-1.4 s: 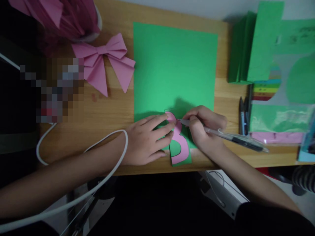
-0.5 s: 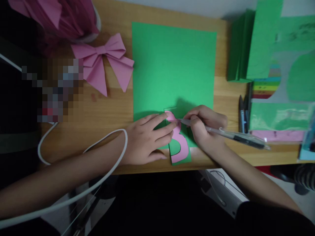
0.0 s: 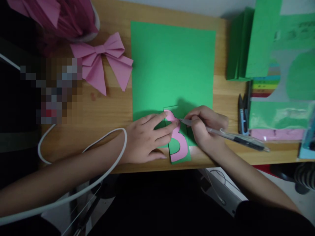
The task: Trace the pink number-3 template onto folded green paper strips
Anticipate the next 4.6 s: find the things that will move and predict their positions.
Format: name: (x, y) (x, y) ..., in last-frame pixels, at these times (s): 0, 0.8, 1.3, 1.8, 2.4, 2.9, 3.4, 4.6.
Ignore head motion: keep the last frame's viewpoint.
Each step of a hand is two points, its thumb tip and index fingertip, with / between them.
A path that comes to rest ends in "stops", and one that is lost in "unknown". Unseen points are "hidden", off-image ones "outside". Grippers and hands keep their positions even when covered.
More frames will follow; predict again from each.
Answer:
clear gray pen: (223, 134) (225, 139) (225, 143) (225, 143) (222, 132) (226, 135) (224, 146) (220, 158)
left hand: (166, 155)/(171, 134) (166, 154)/(171, 134) (167, 155)/(176, 132) (167, 154)/(176, 133) (166, 156)/(175, 133) (166, 156)/(175, 133) (167, 156)/(177, 131) (170, 154)/(178, 130)
right hand: (195, 116)/(186, 124) (196, 120)/(188, 127) (197, 123)/(189, 130) (198, 123)/(189, 130) (192, 115)/(185, 124) (195, 117)/(188, 126) (197, 125)/(188, 131) (194, 134)/(186, 138)

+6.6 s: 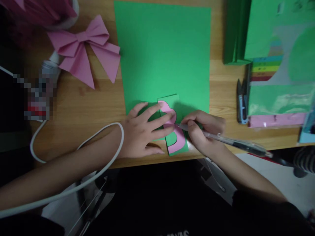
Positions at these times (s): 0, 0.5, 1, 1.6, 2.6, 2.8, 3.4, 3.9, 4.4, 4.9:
clear gray pen: (223, 140) (225, 139) (219, 151) (213, 163) (224, 133) (223, 133) (226, 137) (225, 148) (226, 157) (227, 161)
left hand: (164, 150)/(174, 128) (164, 149)/(173, 128) (164, 149)/(171, 129) (175, 162)/(175, 135) (174, 167)/(177, 138) (176, 167)/(177, 138) (175, 167)/(178, 138) (173, 167)/(177, 139) stops

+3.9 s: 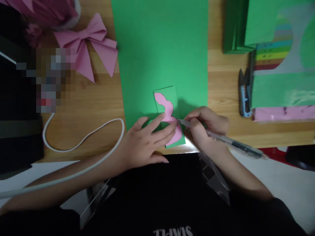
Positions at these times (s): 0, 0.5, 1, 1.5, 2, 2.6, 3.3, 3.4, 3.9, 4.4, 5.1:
clear gray pen: (220, 138) (221, 148) (222, 152) (220, 145) (222, 150) (222, 154) (223, 154) (223, 153) (223, 151) (224, 152) (225, 159)
left hand: (170, 160)/(175, 132) (170, 159)/(175, 132) (170, 158)/(176, 130) (169, 157)/(176, 132) (168, 155)/(176, 132) (167, 154)/(177, 132) (172, 155)/(178, 132) (173, 156)/(178, 132) (174, 157)/(177, 131) stops
right hand: (193, 119)/(186, 124) (194, 125)/(188, 128) (195, 128)/(189, 130) (192, 123)/(186, 126) (194, 128)/(188, 130) (194, 131)/(189, 132) (195, 130)/(188, 132) (195, 129)/(188, 132) (195, 127)/(188, 130) (196, 129)/(189, 131) (197, 134)/(191, 136)

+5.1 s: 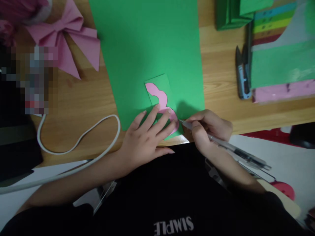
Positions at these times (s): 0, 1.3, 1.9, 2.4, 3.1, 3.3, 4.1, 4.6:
clear gray pen: (224, 144) (225, 152) (227, 156) (237, 132) (226, 130) (225, 133) (225, 145) (226, 149)
right hand: (194, 122)/(188, 125) (194, 126)/(186, 128) (200, 128)/(192, 129) (190, 121)/(188, 116) (182, 120)/(184, 118) (182, 121)/(184, 119) (186, 128)/(186, 126) (186, 131)/(187, 128)

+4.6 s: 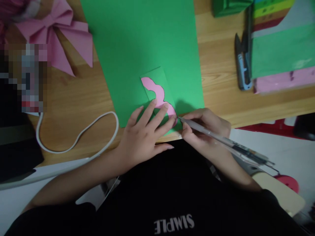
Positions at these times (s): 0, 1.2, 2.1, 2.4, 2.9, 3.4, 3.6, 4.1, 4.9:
clear gray pen: (225, 141) (225, 146) (202, 162) (199, 163) (200, 166) (203, 166) (211, 171) (200, 160) (200, 159)
left hand: (171, 143)/(174, 118) (170, 142)/(174, 118) (169, 141)/(173, 118) (167, 143)/(173, 118) (168, 125)/(173, 120) stops
right hand: (184, 125)/(185, 122) (184, 128)/(185, 125) (182, 153)/(178, 135) (179, 147)/(178, 131) (181, 144)/(178, 129) (181, 141)/(179, 129) (179, 143)/(180, 135) (170, 142)/(169, 141) (171, 142)/(169, 140)

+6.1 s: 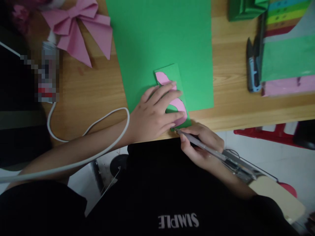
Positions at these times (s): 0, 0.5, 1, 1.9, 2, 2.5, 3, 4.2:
clear gray pen: (215, 153) (223, 152) (232, 150) (226, 150) (226, 150) (230, 147) (237, 145) (238, 142)
left hand: (176, 121)/(178, 117) (176, 122)/(180, 116) (177, 122)/(182, 116) (183, 118)/(179, 116) (183, 118)/(179, 117) (183, 118)/(180, 116) (184, 118)/(181, 117) (180, 122)/(185, 116)
right hand: (182, 136)/(181, 134) (186, 133)/(188, 132) (191, 131)/(192, 128) (189, 132)/(189, 131) (189, 132)/(188, 131) (191, 129)/(190, 130) (193, 126)/(194, 125) (197, 122)/(199, 121)

